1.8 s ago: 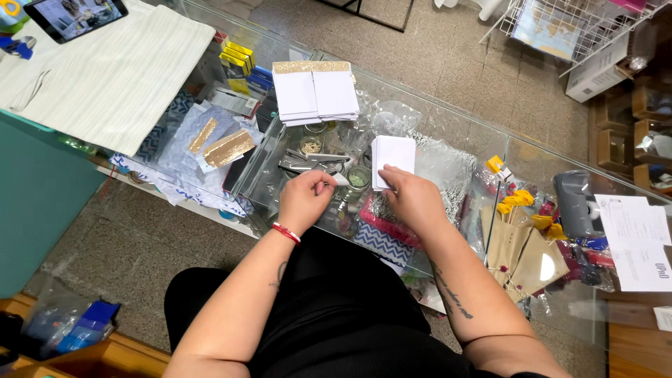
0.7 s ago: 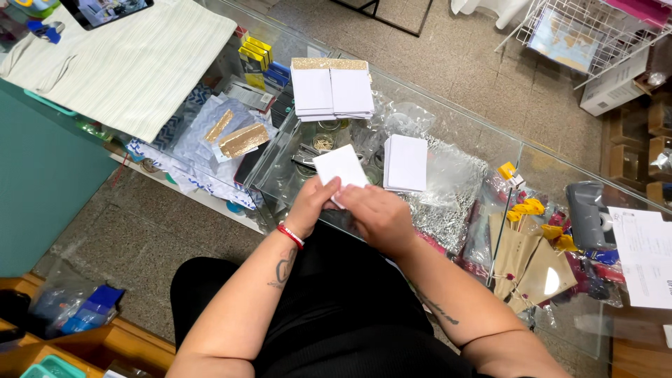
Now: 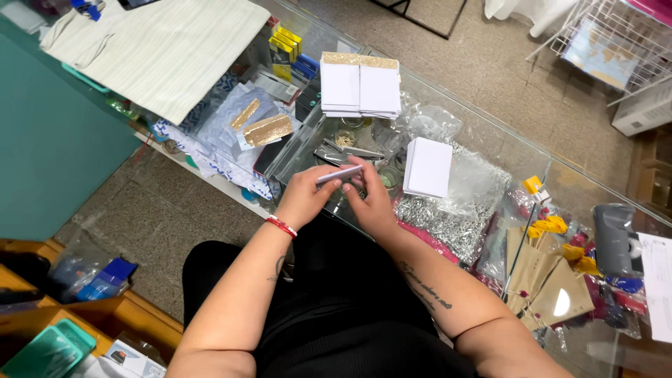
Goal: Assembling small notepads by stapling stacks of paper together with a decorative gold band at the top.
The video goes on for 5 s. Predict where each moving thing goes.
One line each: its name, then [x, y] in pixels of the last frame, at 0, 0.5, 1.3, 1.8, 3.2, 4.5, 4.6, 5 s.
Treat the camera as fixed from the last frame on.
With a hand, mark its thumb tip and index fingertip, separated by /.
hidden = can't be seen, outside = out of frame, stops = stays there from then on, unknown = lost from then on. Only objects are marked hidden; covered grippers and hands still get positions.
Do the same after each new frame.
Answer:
small stack of white paper: [339, 174] [326, 165] [326, 167] [331, 173] [330, 176] [275, 116] [271, 115] [281, 111]
gold paper band: [245, 113] [245, 113] [250, 99] [331, 144] [318, 152] [298, 145] [296, 142] [309, 139]
left hand: [340, 180]/[345, 172] [264, 146]/[271, 136] [243, 114]/[241, 107] [313, 155]/[319, 146] [315, 165]/[314, 165] [289, 146]/[283, 142] [287, 145]/[281, 141] [297, 143]/[290, 140]
right hand: [345, 187]/[350, 157] [338, 167]/[338, 168] [337, 166]/[334, 160] [340, 163]/[334, 158] [348, 158]/[340, 144] [326, 169]/[340, 141] [325, 170]/[340, 142] [324, 179]/[335, 152]

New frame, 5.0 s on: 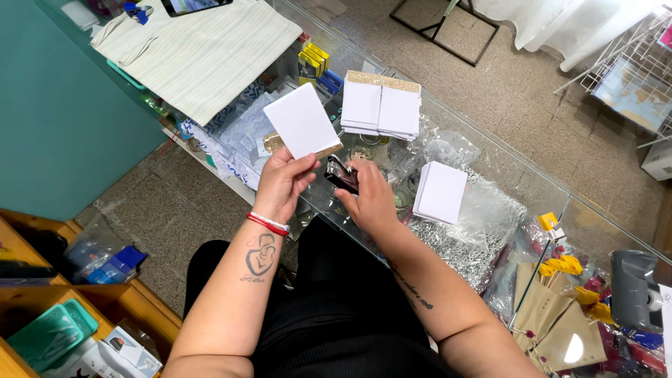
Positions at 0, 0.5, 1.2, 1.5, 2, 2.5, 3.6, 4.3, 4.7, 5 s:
small stack of white paper: [302, 123] [333, 136] [342, 146] [331, 127] [316, 129] [325, 139] [380, 148] [395, 107] stops
gold paper band: [326, 152] [357, 162] [366, 168] [346, 160] [328, 160] [324, 170] [388, 133] [400, 83] stops
metal plier stapler: [343, 176] [358, 180] [365, 182] [355, 180] [348, 176] [344, 179] [359, 181] [359, 181] [359, 181] [364, 172]
left hand: [314, 156]/[307, 152] [340, 167]/[334, 163] [354, 173]/[347, 165] [334, 162]/[330, 155] [318, 160]/[317, 153] [322, 167]/[319, 156] [337, 173]/[332, 137] [359, 209]/[364, 207] [361, 202]/[368, 192] [361, 199]/[368, 189]
right hand: [336, 192]/[350, 167] [342, 193]/[359, 172] [347, 184]/[369, 189] [340, 184]/[359, 177] [338, 193]/[360, 170] [336, 193]/[356, 168] [391, 149]/[395, 154] [406, 117]/[421, 113] [445, 179]/[447, 161] [445, 193]/[453, 165]

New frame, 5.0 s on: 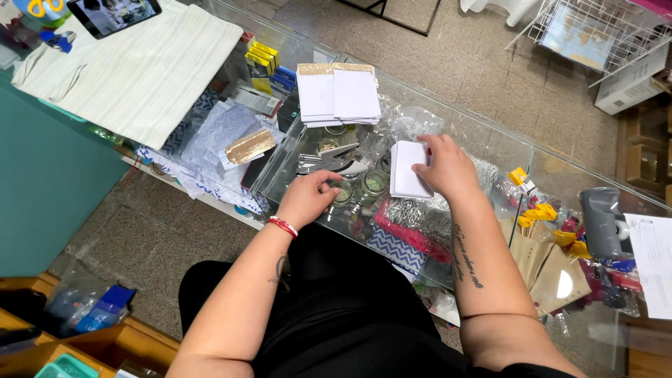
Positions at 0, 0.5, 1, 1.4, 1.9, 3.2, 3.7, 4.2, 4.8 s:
metal plier stapler: [332, 166] [330, 146] stops
small stack of white paper: [412, 169] [411, 171] [394, 171] [340, 176] [330, 177] [332, 172] stops
pale blue paper band: [227, 159] [227, 159] [227, 159] [227, 159] [227, 159] [227, 159] [227, 156] [227, 147] [206, 154]
left hand: [336, 192]/[341, 181] [335, 193]/[337, 172] [341, 195]/[343, 178] [334, 185]/[338, 174] [330, 188]/[331, 176] [315, 187]/[318, 169] [228, 166]/[225, 143] [226, 153]/[224, 143] [186, 156]/[188, 150]
right hand: [416, 170]/[418, 141] [416, 171]/[424, 148] [407, 159]/[403, 149] [347, 178]/[359, 143] [338, 175]/[338, 154] [338, 178]/[337, 171] [336, 175]/[336, 167] [332, 175]/[333, 166] [331, 173]/[330, 167]

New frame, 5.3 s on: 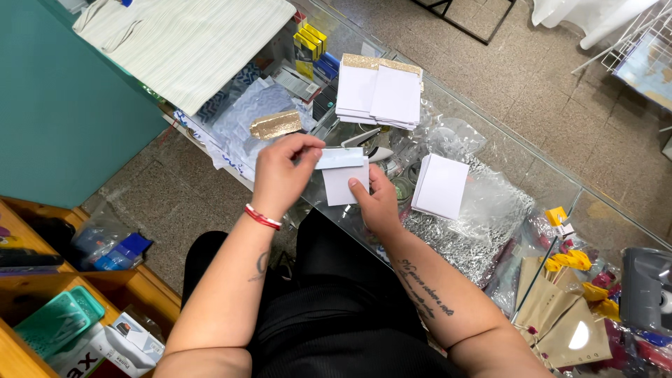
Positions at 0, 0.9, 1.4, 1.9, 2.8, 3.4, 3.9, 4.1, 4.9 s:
small stack of white paper: [345, 181] [348, 188] [347, 189] [350, 191] [351, 192] [346, 167] [351, 168] [353, 162] [359, 160]
pale blue paper band: [340, 159] [348, 164] [345, 167] [352, 166] [353, 167] [326, 148] [323, 162] [324, 162] [332, 175]
left hand: [317, 152]/[323, 145] [337, 167]/[340, 157] [330, 165]/[335, 160] [345, 173]/[347, 160] [342, 172]/[347, 163] [323, 155]/[329, 148] [322, 166]/[321, 167] [323, 163]/[324, 166] [331, 172]/[327, 157]
right hand: [350, 177]/[350, 173] [351, 178]/[350, 174] [354, 176]/[349, 171] [349, 180]/[346, 174] [353, 179]/[348, 175] [361, 173]/[360, 166] [365, 171]/[360, 169] [370, 169]/[366, 164] [344, 182]/[349, 184]

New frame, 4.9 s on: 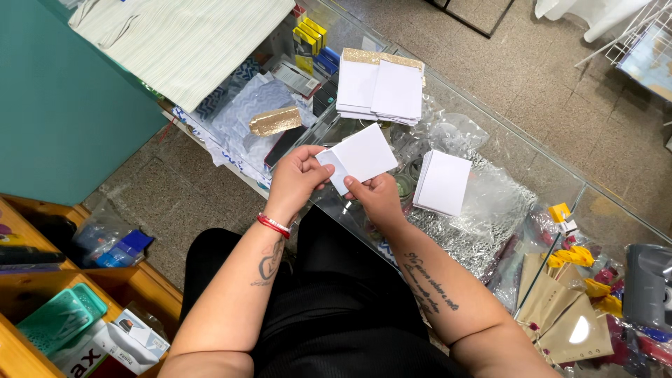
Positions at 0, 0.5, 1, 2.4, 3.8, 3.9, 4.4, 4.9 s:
metal plier stapler: [366, 140] [366, 140] [366, 140] [296, 190] [330, 185] [333, 185] stops
small stack of white paper: [360, 156] [357, 155] [336, 160] [277, 121] [322, 132] [320, 131] stops
pale blue paper band: [333, 171] [333, 175] [336, 187] [304, 145] [346, 157] stops
left hand: [332, 168]/[327, 153] [332, 166]/[331, 156] [326, 188]/[327, 167] [294, 153]/[285, 139] [333, 162]/[324, 153] [334, 161]/[324, 153] [329, 161]/[319, 153] [331, 164]/[319, 159]
right hand: [345, 178]/[349, 180] [345, 176]/[351, 177] [351, 174]/[352, 165] [326, 188]/[331, 159] [332, 183]/[350, 177] [333, 182]/[349, 174] [337, 182]/[350, 174] [336, 177]/[351, 182]

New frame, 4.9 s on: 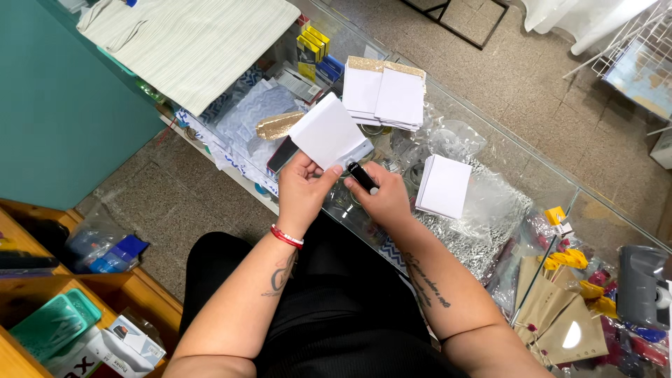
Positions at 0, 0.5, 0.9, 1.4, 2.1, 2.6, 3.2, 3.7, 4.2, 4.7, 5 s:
metal plier stapler: [361, 177] [361, 177] [362, 180] [350, 170] [345, 174] [345, 175] [346, 174] [348, 172] [350, 175] [352, 176] [355, 183]
small stack of white paper: [328, 132] [325, 134] [326, 137] [297, 115] [305, 121] [345, 150] [342, 119] [366, 84] [372, 83] [382, 82] [382, 82]
pale blue paper band: [354, 154] [351, 156] [352, 159] [320, 144] [323, 151] [309, 160] [313, 114] [353, 57] [364, 61] [372, 66] [372, 66]
left hand: [341, 166]/[330, 161] [345, 167]/[339, 169] [346, 172]/[341, 174] [314, 151]/[311, 156] [320, 151]/[313, 152] [321, 162]/[314, 160] [317, 116]/[309, 109] [347, 66]/[340, 55] [350, 65]/[345, 42] [364, 90]/[358, 39] [379, 113]/[382, 95]
right hand: [345, 179]/[359, 184] [343, 181]/[357, 185] [347, 183]/[357, 180] [342, 187]/[362, 166] [341, 196]/[362, 167] [339, 195]/[363, 168] [341, 194]/[363, 167] [341, 189]/[364, 166] [343, 196]/[363, 167] [343, 196]/[364, 167] [344, 198]/[365, 174]

